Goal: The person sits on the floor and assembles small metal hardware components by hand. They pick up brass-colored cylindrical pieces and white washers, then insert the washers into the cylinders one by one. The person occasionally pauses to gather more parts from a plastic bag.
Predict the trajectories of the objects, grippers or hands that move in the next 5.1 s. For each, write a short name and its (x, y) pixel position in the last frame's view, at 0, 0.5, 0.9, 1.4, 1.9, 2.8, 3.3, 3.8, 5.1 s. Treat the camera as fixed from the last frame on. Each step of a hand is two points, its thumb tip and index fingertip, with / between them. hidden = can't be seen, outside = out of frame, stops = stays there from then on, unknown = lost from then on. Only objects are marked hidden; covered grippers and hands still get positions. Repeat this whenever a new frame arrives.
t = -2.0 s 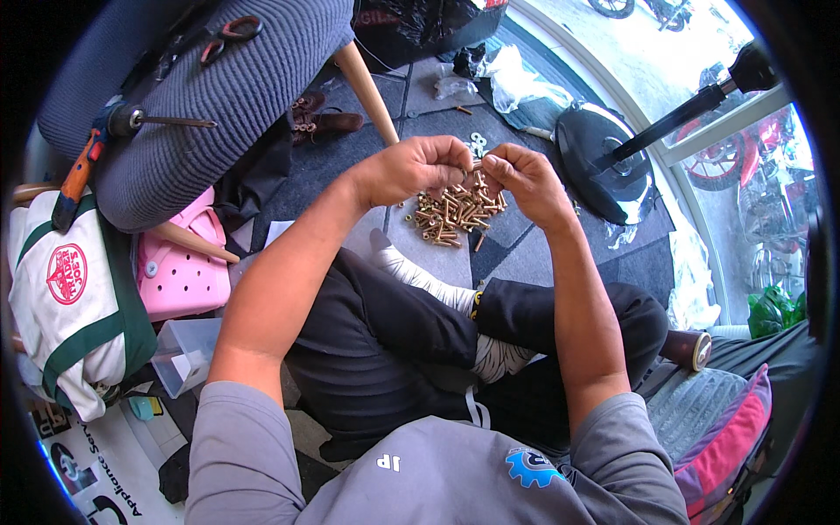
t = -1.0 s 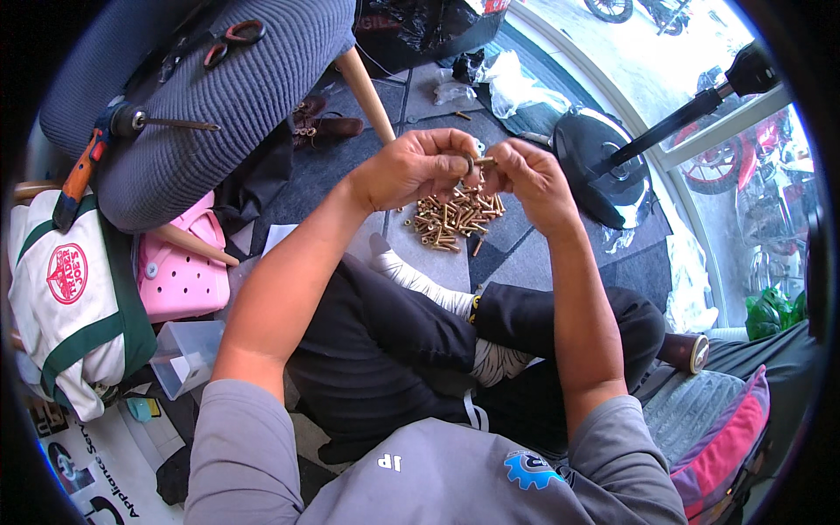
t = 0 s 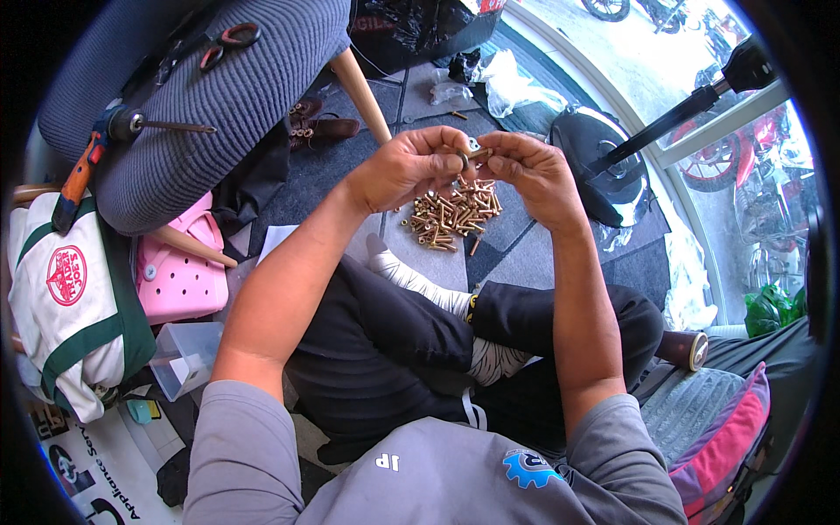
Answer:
brass bolt with washer: (476, 154) (480, 164) (479, 171) (483, 179) (473, 165) (548, 176) hidden hidden hidden
left hand: (455, 155)/(468, 149) (457, 168)/(472, 161) (459, 178)/(472, 169) (466, 189)/(476, 183) (459, 172)/(468, 167) (419, 205)/(421, 195) (451, 193)/(450, 184) (439, 194)/(435, 190) (457, 119)/(462, 129)
right hand: (492, 158)/(480, 143) (495, 157)/(484, 162) (491, 153)/(483, 177) (490, 150)/(490, 187) (550, 131)/(489, 155) (547, 178)/(550, 176) (487, 162)/(490, 158) (536, 182)/(537, 193) (479, 124)/(471, 119)

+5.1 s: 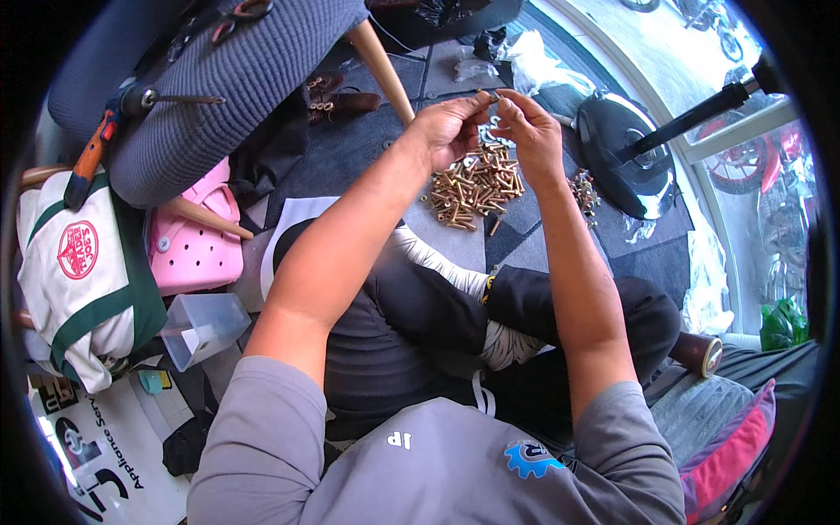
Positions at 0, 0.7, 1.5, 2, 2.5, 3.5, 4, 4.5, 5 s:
brass bolt with washer: (491, 100) (483, 96) (487, 121) (484, 130) (482, 129) (478, 134) (477, 132) (474, 131) hidden
left hand: (480, 95)/(485, 105) (475, 95)/(483, 96) (480, 123)/(479, 118) (475, 132)/(476, 125) (478, 133)/(479, 128) (470, 140)/(472, 140) (473, 132)/(473, 127) (471, 134)/(472, 131) (482, 134)/(480, 130)
right hand: (503, 101)/(495, 96) (504, 115)/(496, 98) (501, 129)/(499, 122) (491, 131)/(493, 135) (490, 129)/(493, 132) (490, 141)/(487, 130) (485, 137)/(486, 141) (492, 155)/(492, 145) (544, 98)/(554, 90)

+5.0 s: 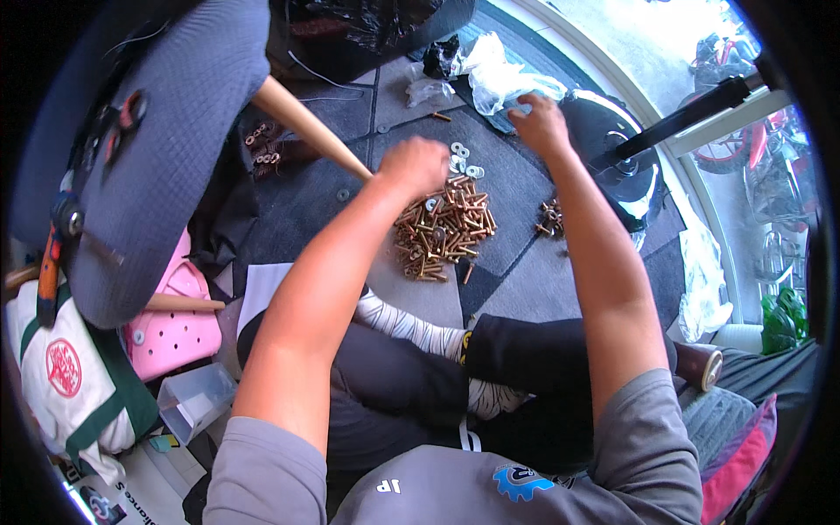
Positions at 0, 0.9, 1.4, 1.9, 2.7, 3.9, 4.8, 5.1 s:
white plastic bag: (499, 79) (443, 48) (535, 99) (508, 97) hidden (498, 175) stops
small black plastic bag: (442, 58) (419, 40) (505, 66) (566, 104) (580, 111) (550, 137) (537, 127) (574, 144)
translucent white plastic bag: (701, 282) (701, 282) (701, 282) (701, 282) (701, 282) (695, 274) (643, 237) (624, 197)
left hand: (443, 168)/(442, 161) (413, 24)/(379, 30) (505, 74)/(505, 64) (563, 118)/(554, 101) (554, 105)/(553, 100) (506, 106)/(515, 109) (497, 99)/(500, 100) (557, 124)/(549, 111)
right hand: (510, 112)/(521, 100) (429, 91)/(438, 77) (540, 98)/(534, 77) (558, 112)/(549, 125) (574, 122)/(573, 110) (693, 262)/(705, 264) (646, 210)/(651, 205) (648, 193)/(644, 168)

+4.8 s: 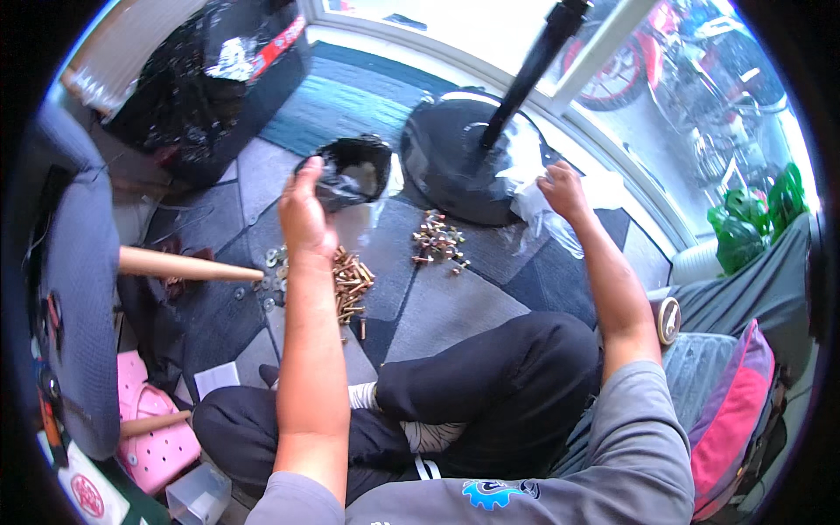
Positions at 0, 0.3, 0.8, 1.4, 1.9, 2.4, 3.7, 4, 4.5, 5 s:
white plastic bag: (371, 210) (371, 210) (371, 210) (371, 210) (371, 210) (371, 210) (371, 210) (344, 203) (296, 193) (273, 195)
small black plastic bag: (352, 172) (381, 176) (365, 163) (343, 146) (393, 164) (396, 173) (383, 205) (382, 199) (287, 158) (246, 164)
translucent white plastic bag: (545, 210) (457, 211) (341, 221) (327, 222) (400, 244) (406, 242) (377, 208) (370, 206) (288, 141) (253, 151)
left hand: (315, 159)/(323, 155) (367, 161)/(363, 148) (322, 187)/(318, 168) (329, 208)/(293, 147) (380, 231)/(381, 209) (403, 215)/(403, 182) (374, 226)/(381, 204) (368, 222)/(381, 206) (196, 298)/(202, 290) (197, 211)/(194, 204)
right hand: (536, 182)/(541, 175) (491, 184)/(476, 159) (405, 194)/(398, 164) (370, 224)/(346, 225) (410, 170)/(426, 111) (408, 188)/(399, 154) (402, 213)/(391, 170) (384, 213)/(377, 187) (298, 157)/(313, 119) (266, 163)/(272, 135)

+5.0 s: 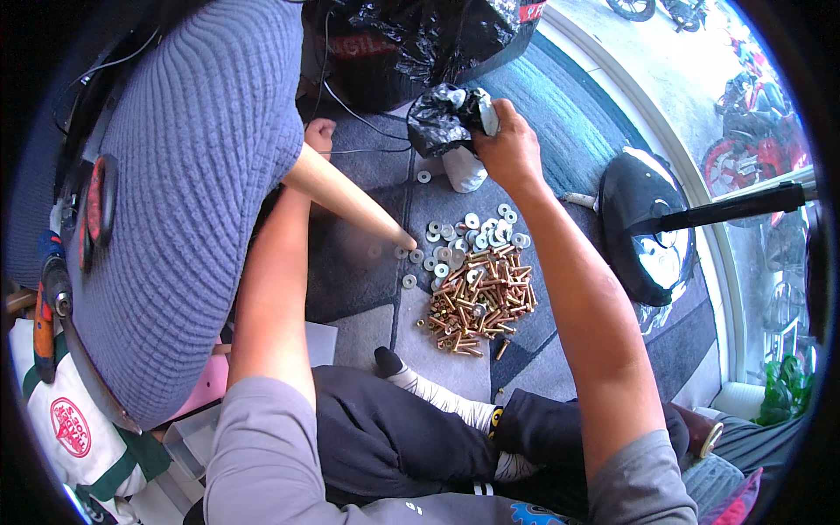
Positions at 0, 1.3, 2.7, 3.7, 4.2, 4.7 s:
white plastic bag: (462, 168) (292, 193) stops
left hand: (334, 132)/(334, 123) (272, 135)/(261, 126) (456, 240)/(460, 230) (462, 231)/(471, 226) (475, 232)/(473, 206) (454, 235)/(457, 223)
right hand: (475, 131)/(492, 105) (514, 175)/(505, 164) (508, 232)/(512, 223) (488, 222)/(471, 204) (482, 224)/(466, 211) (446, 248)/(447, 257)

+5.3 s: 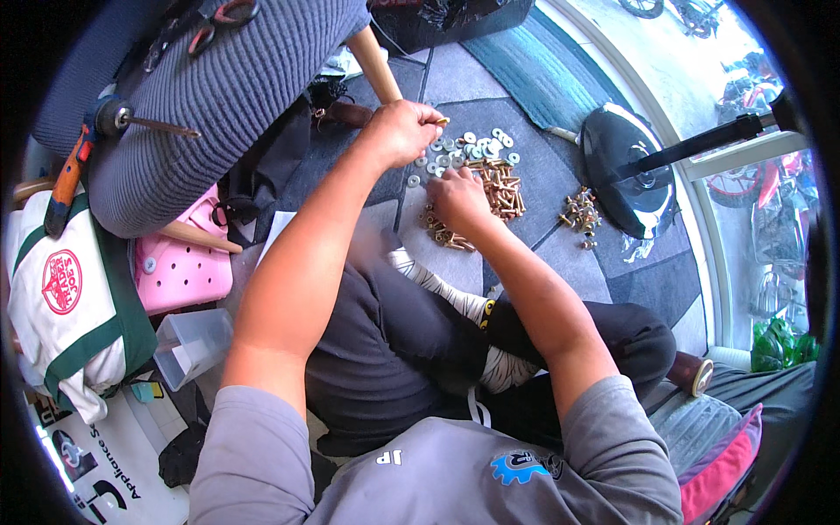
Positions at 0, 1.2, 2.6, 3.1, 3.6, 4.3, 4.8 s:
brass bolt with washer: (441, 122) (466, 127) (485, 175) (499, 181) (593, 189) hidden hidden
left hand: (438, 130)/(441, 124) (462, 134)/(457, 131) (474, 178)/(475, 171) (488, 187)/(488, 182) (439, 167)/(441, 156) (450, 179)/(449, 171) (490, 147)/(491, 148)
right hand: (439, 195)/(439, 190) (473, 131)/(468, 122) (499, 212)/(496, 203) (496, 187)/(500, 188) (593, 192)/(594, 186) (500, 179)/(502, 175) (505, 145)/(502, 144)

